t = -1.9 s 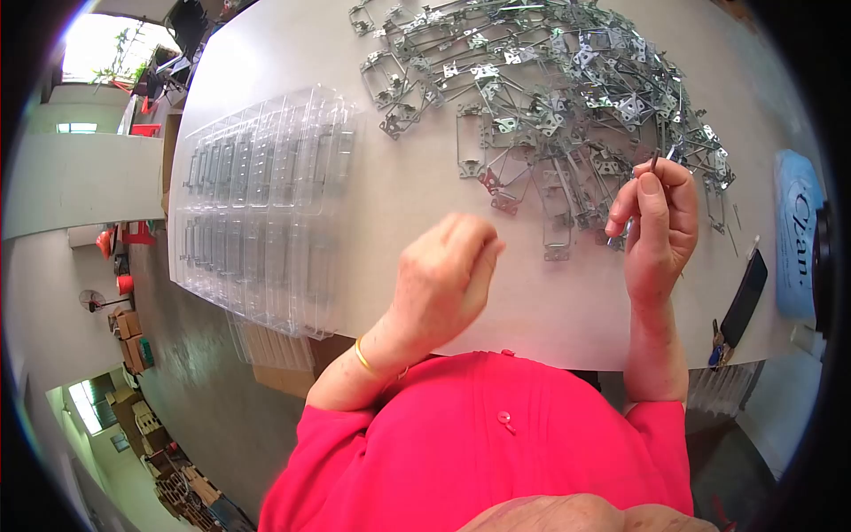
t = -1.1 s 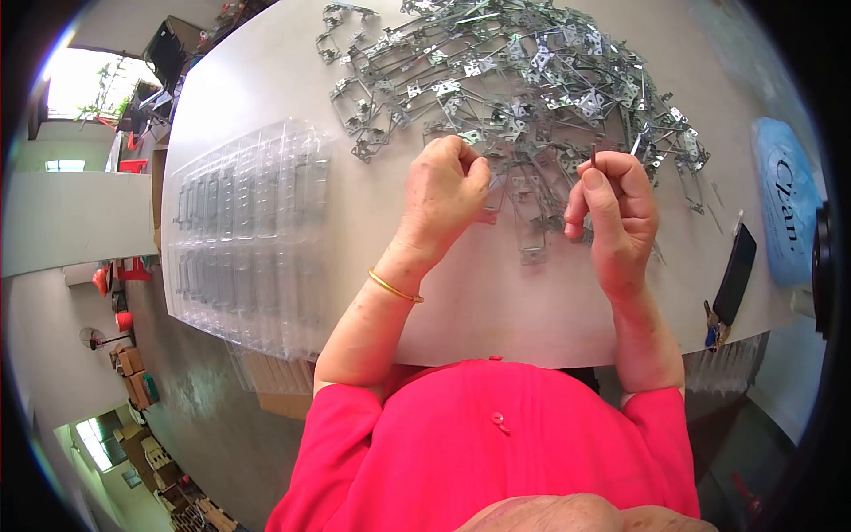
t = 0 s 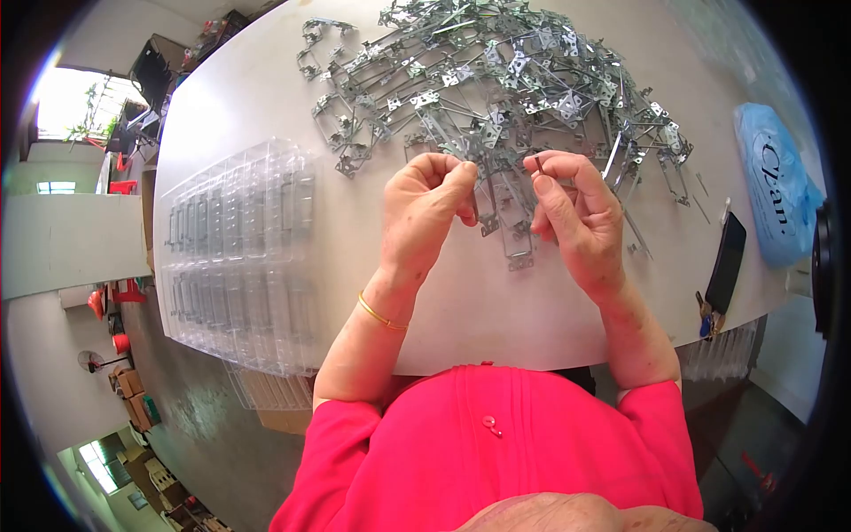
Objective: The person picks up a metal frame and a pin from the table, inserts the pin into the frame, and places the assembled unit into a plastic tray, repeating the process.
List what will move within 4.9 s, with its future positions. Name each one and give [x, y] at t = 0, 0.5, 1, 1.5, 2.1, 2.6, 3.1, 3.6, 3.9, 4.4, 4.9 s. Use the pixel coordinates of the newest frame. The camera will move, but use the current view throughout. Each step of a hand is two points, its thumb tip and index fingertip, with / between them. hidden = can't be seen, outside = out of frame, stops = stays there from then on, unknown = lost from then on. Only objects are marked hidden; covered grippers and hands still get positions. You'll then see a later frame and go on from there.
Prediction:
thin metal pin: [539, 165] [509, 188] [519, 184] [528, 169] [488, 212] [471, 227] [443, 177] stops
metal frame with end plates: [484, 194] [496, 207] [491, 194] [495, 208] [478, 227] [455, 224] [444, 226] [447, 226] [450, 225] [452, 210] [452, 216]
left hand: [473, 166]/[468, 171] [472, 173]/[471, 178] [450, 170]/[464, 167] [447, 184]/[457, 184] [436, 203]/[476, 191] [411, 204]/[455, 199] [400, 198]/[425, 205] [410, 199]/[429, 212] [410, 204]/[430, 212] [422, 216]/[436, 212] [423, 217]/[441, 215]
right hand: [545, 182]/[541, 173] [525, 203]/[520, 202] [524, 197]/[526, 194] [531, 188]/[529, 185] [496, 230]/[494, 219] [479, 238]/[477, 228] [462, 176]/[458, 169] [462, 177]/[461, 175] [461, 183]/[459, 177] [452, 182]/[451, 170] [456, 189]/[448, 166]

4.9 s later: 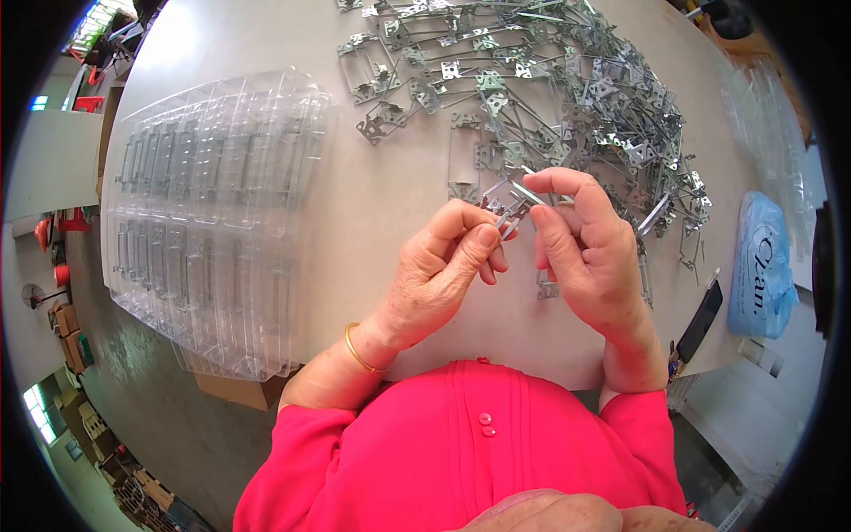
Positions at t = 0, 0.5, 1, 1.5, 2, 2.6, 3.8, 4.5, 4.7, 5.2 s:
thin metal pin: [524, 197] [521, 202] [517, 207] [565, 185] [521, 211] [527, 209] [543, 228] [559, 194] [522, 217] [523, 218]
metal frame with end plates: [495, 226] [499, 224] [510, 231] [485, 242] [480, 236] [490, 229] [520, 251] [487, 242] [483, 236] [501, 231]
left hand: [489, 233]/[504, 233] [497, 247]/[509, 242] [509, 250]/[509, 246] [467, 213]/[491, 224] [462, 214]/[483, 211] [474, 226]/[487, 215] [505, 269]/[522, 253] [474, 222]/[490, 223] [470, 219]/[484, 218] [493, 248]/[500, 232]
right hand: [542, 216]/[537, 184] [542, 217]/[533, 196] [548, 220]/[542, 207] [597, 186]/[583, 178] [541, 224]/[537, 230] [546, 223]/[543, 237] [549, 223]/[548, 241] [582, 196]/[573, 204] [542, 234]/[536, 237] [543, 225]/[537, 214]

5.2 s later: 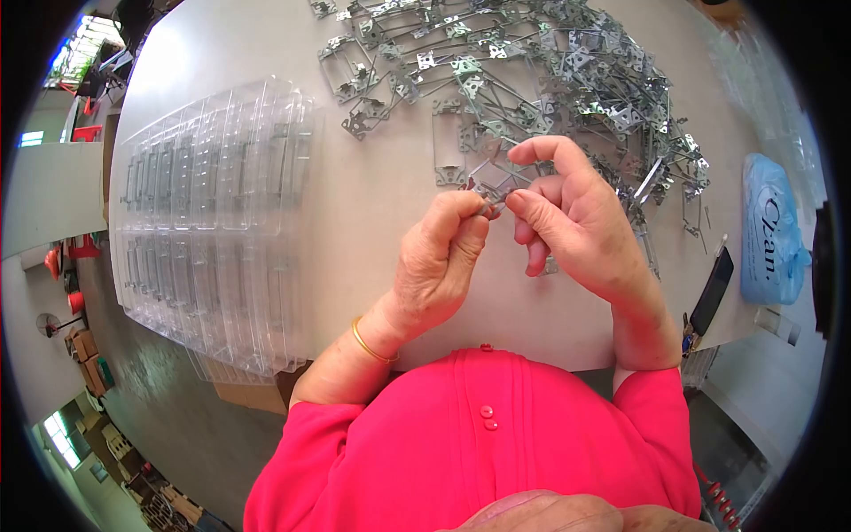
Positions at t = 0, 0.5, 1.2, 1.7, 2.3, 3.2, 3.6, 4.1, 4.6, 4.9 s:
thin metal pin: [504, 192] [509, 199] [522, 198] [513, 199] [503, 201] [523, 173] [516, 207] [533, 203] [502, 193] [505, 191]
metal frame with end plates: [485, 207] [494, 203] [490, 206] [463, 206] [427, 184] [474, 157] [486, 212] [478, 230] [470, 223] [475, 213]
left hand: [479, 225]/[485, 209] [484, 223]/[493, 210] [481, 226]/[487, 212] [439, 198]/[456, 189] [397, 178]/[418, 163] [423, 194]/[401, 157] [477, 219]/[494, 177] [495, 240]/[477, 211] [492, 238]/[475, 210] [475, 209]/[480, 213]
right hand: [525, 196]/[518, 187] [525, 204]/[494, 184] [541, 195]/[518, 182] [507, 212]/[507, 203] [510, 213]/[513, 197] [538, 179]/[542, 171] [536, 210]/[537, 202] [560, 180]/[544, 164] [531, 194]/[525, 179] [528, 204]/[538, 203]

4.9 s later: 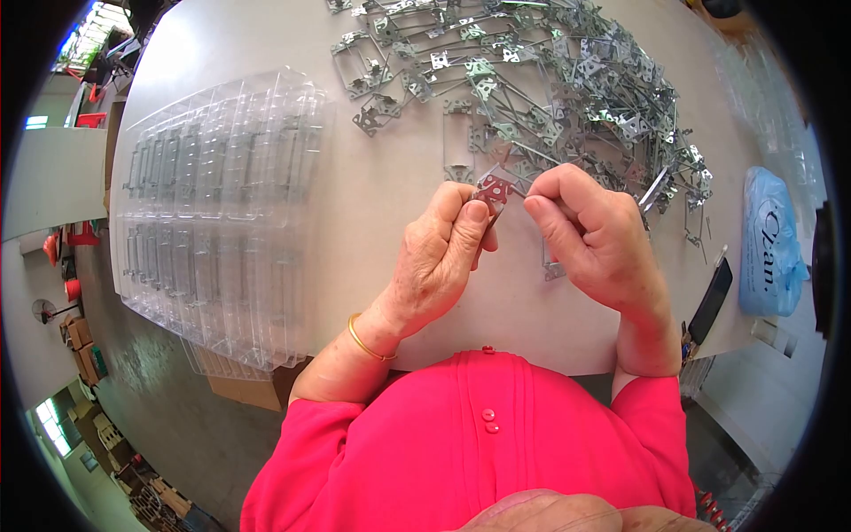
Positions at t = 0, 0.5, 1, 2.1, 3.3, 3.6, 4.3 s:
thin metal pin: [517, 192] [510, 192] [507, 197] [533, 175] [535, 217] [542, 221] [524, 186]
metal frame with end plates: [485, 213] [490, 204] [499, 210] [483, 221] [516, 228] [526, 244] [481, 220]
left hand: [486, 208]/[490, 213] [488, 217]/[490, 207] [494, 223]/[497, 218] [474, 199]/[491, 217] [501, 242]/[505, 238] [511, 254]/[515, 250] [469, 197]/[487, 218]
right hand: [539, 206]/[549, 205] [529, 204]/[535, 194] [523, 206]/[507, 197] [551, 171]/[547, 175] [533, 186]/[524, 213] [538, 197]/[545, 218] [545, 184]/[541, 189]

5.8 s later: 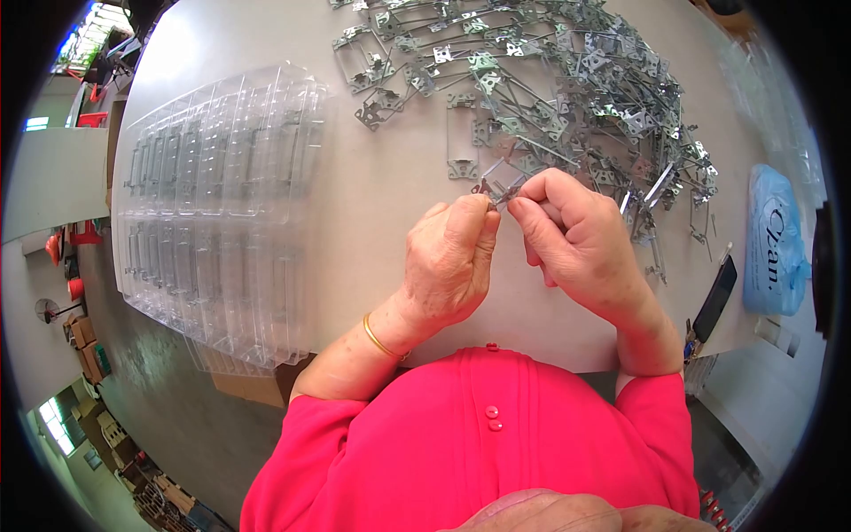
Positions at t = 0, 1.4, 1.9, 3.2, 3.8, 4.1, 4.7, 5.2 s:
thin metal pin: [511, 194] [573, 194] hidden [578, 198] [556, 194] [557, 200] [559, 213] [547, 214]
metal frame with end plates: [495, 201] [514, 204] [513, 205] [377, 365] [383, 389] [282, 298] [176, 161] [185, 156]
left hand: [495, 218]/[495, 213] [438, 179]/[490, 191] [456, 193]/[484, 201] [333, 372]/[335, 366] [338, 394]/[334, 390] [276, 371]/[268, 370] [167, 172]/[170, 182] [185, 165]/[182, 175]
right hand: [522, 206]/[528, 216] [582, 192]/[605, 182] [586, 188]/[596, 188] [594, 200]/[597, 190] [569, 195]/[574, 186] [566, 196]/[571, 187] [559, 209]/[571, 202] [553, 214]/[562, 205]

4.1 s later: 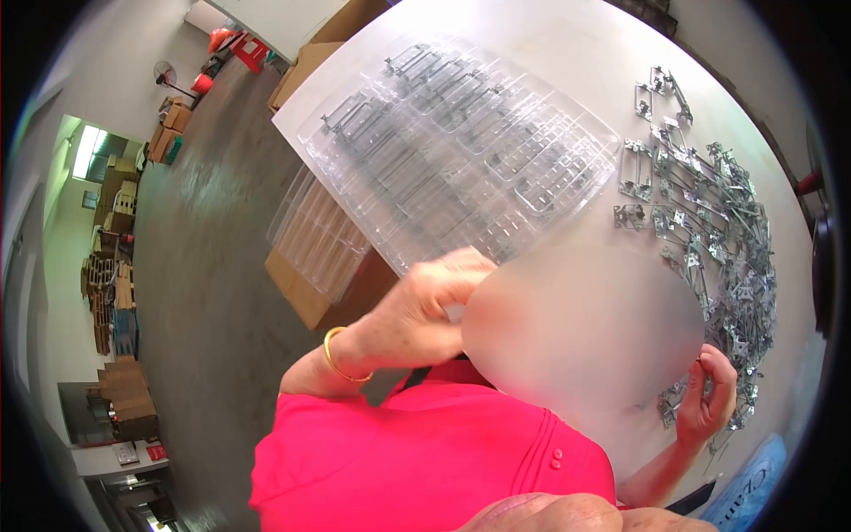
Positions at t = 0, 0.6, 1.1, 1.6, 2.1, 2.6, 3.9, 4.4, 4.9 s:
thin metal pin: [694, 358] [695, 366] [691, 362] [689, 361] [707, 379] [723, 403] [747, 386] [740, 353] [715, 341]
metal frame with end plates: [539, 287] [500, 105] [500, 107] [503, 105] [510, 128] stops
metal frame with end plates: [641, 217] [641, 217] [641, 217] [641, 217] [641, 217] [641, 217] [681, 259] [685, 361] [676, 367]
left hand: [506, 331]/[510, 327] [490, 105]/[484, 113] [499, 114]/[486, 117] [497, 121]/[487, 120] [513, 123]/[498, 122] [648, 297]/[656, 269] [686, 271]/[684, 241] [675, 329]/[680, 355] [682, 345]/[678, 372]
right hand: [697, 360]/[705, 357] [695, 364]/[707, 364] [691, 364]/[703, 362] [691, 363]/[704, 362] [706, 376]/[716, 378] [720, 401]/[731, 405] [743, 389]/[750, 390] [737, 362]/[740, 362] [714, 354]/[715, 355]

